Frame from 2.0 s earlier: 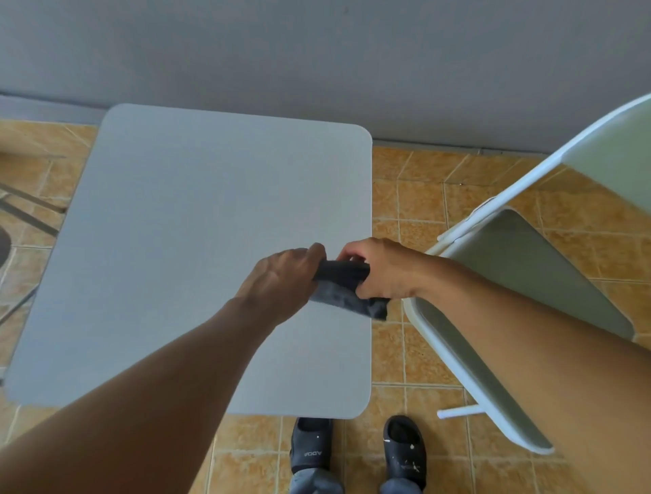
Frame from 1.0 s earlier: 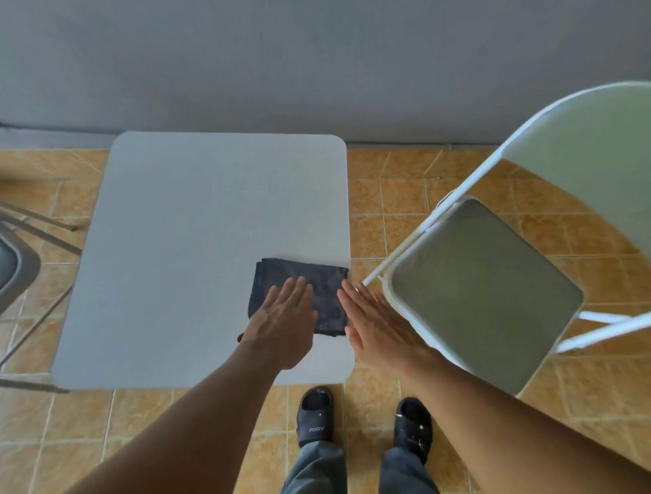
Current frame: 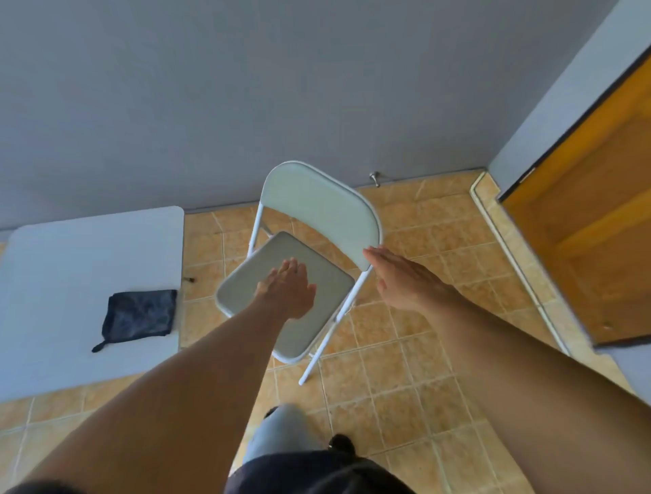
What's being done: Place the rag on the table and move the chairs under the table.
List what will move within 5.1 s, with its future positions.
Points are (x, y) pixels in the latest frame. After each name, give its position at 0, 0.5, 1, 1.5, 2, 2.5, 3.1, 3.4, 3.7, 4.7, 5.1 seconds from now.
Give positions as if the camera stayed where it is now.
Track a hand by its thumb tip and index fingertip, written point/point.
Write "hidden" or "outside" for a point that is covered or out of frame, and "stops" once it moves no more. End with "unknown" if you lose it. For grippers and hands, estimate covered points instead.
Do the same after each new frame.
white folding chair with green padding: (317, 285) (317, 285) (317, 285) (289, 288) (280, 287) (246, 276) (234, 274) (234, 275) (234, 274) (240, 283) (240, 283)
left hand: (313, 281)/(299, 259) (341, 227)/(328, 221) (370, 205)/(335, 209) (376, 198)/(328, 210) (368, 215)/(322, 214) (322, 244)/(296, 242) (297, 247)/(276, 241) (297, 247)/(276, 242) (296, 244)/(280, 241) (195, 247)/(174, 239) (22, 335)/(8, 321)
right hand: (386, 276)/(367, 245) (394, 206)/(369, 184) (367, 182)/(340, 166) (316, 178)/(295, 185) (320, 184)/(313, 196) (306, 194)/(283, 201) (280, 193)/(269, 200) (280, 195)/(265, 200) (279, 197)/(265, 199) (214, 219)/(187, 207) (66, 302)/(54, 281)

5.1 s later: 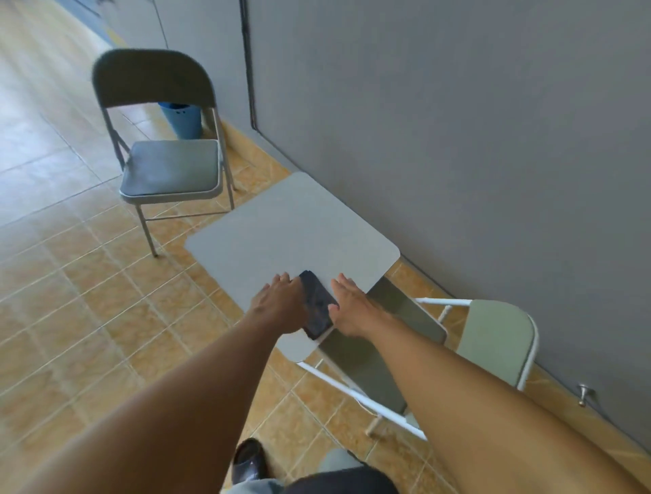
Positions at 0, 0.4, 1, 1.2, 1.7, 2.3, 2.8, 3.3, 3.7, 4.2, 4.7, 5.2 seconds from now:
gray folding chair: (173, 166) (173, 166) (173, 166) (173, 166) (173, 166) (173, 166) (184, 167) (178, 175) (184, 173) (198, 176) (205, 174) (215, 170)
left hand: (297, 303)/(294, 278) (195, 229)/(193, 206) (76, 124)/(79, 115) (40, 99)/(45, 85) (1, 51)/(14, 38) (76, 27)/(93, 23) (145, 33)/(163, 32) (176, 66)/(185, 76) (183, 70)/(198, 71) (160, 78)/(173, 88) (159, 79)/(170, 87) (186, 87)/(197, 95)
right hand: (330, 302)/(334, 274) (245, 226)/(246, 200) (125, 134)/(132, 113) (90, 112)/(101, 93) (48, 72)/(66, 58) (104, 58)/(126, 54) (127, 41)/(158, 63) (133, 54)/(159, 70) (134, 62)/(158, 68) (114, 84)/(147, 84) (135, 97)/(158, 100) (149, 101)/(173, 104)

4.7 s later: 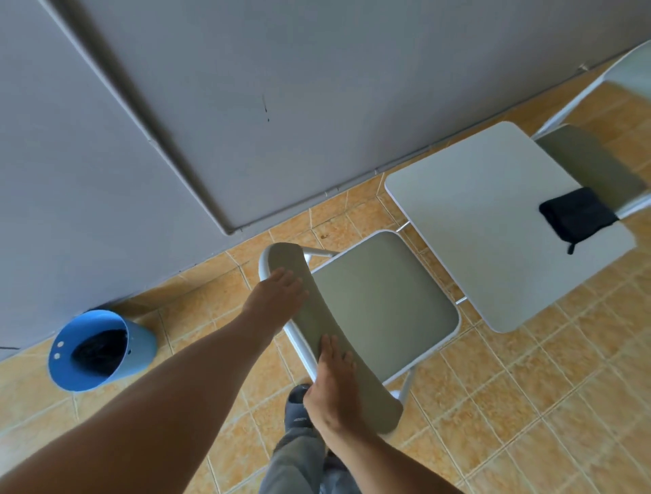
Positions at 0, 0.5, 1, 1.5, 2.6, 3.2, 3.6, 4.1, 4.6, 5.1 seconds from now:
gray folding chair: (374, 304) (384, 286) (384, 287) (397, 293) (411, 283) (412, 280) (412, 277) (414, 262) stops
left hand: (267, 326)/(289, 308) (302, 277)/(318, 264) (303, 287)/(337, 272) (328, 293)/(352, 290) (369, 272)/(394, 266) (369, 262)/(394, 252) (369, 262)/(393, 253) (394, 251)/(409, 240) (598, 211)/(594, 193) outside
right hand: (318, 375)/(331, 330) (332, 347)/(347, 304) (328, 355)/(350, 308) (342, 362)/(363, 317) (400, 331)/(410, 290) (400, 318)/(410, 280) (395, 320)/(408, 280) (446, 288)/(455, 262) outside/(645, 209) outside

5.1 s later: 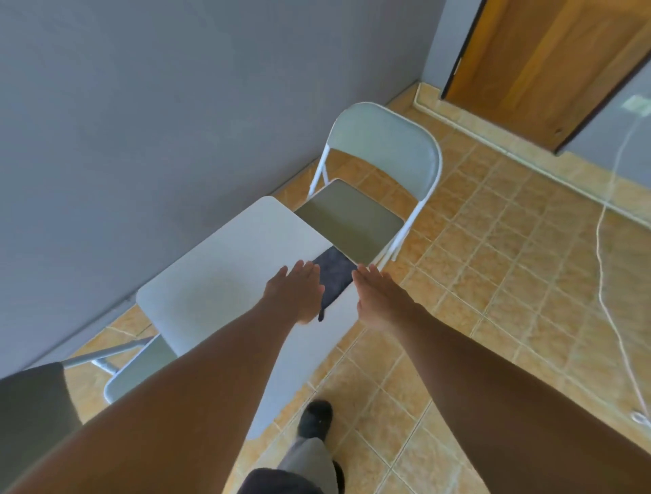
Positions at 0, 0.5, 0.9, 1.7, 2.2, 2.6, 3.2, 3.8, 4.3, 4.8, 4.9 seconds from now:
white folding chair with green padding: (354, 217) (354, 217) (354, 217) (354, 217) (354, 217) (351, 218) (353, 229) (347, 232) (347, 232) (337, 223) (336, 223)
left hand: (313, 287)/(313, 261) (373, 199)/(360, 185) (413, 156)/(397, 147) (407, 125)/(384, 128) (438, 122)/(389, 148) (425, 135)/(399, 152) (433, 152)/(404, 163) (423, 162)/(394, 173) (426, 162)/(397, 172) (411, 150)/(385, 159) (407, 149)/(380, 158)
right hand: (364, 294)/(357, 265) (412, 198)/(401, 183) (446, 149)/(430, 135) (415, 111)/(393, 100) (392, 110)/(372, 119) (383, 114)/(370, 126) (387, 129)/(377, 141) (377, 135)/(369, 147) (380, 134)/(373, 147) (366, 125)/(360, 138) (361, 127)/(356, 139)

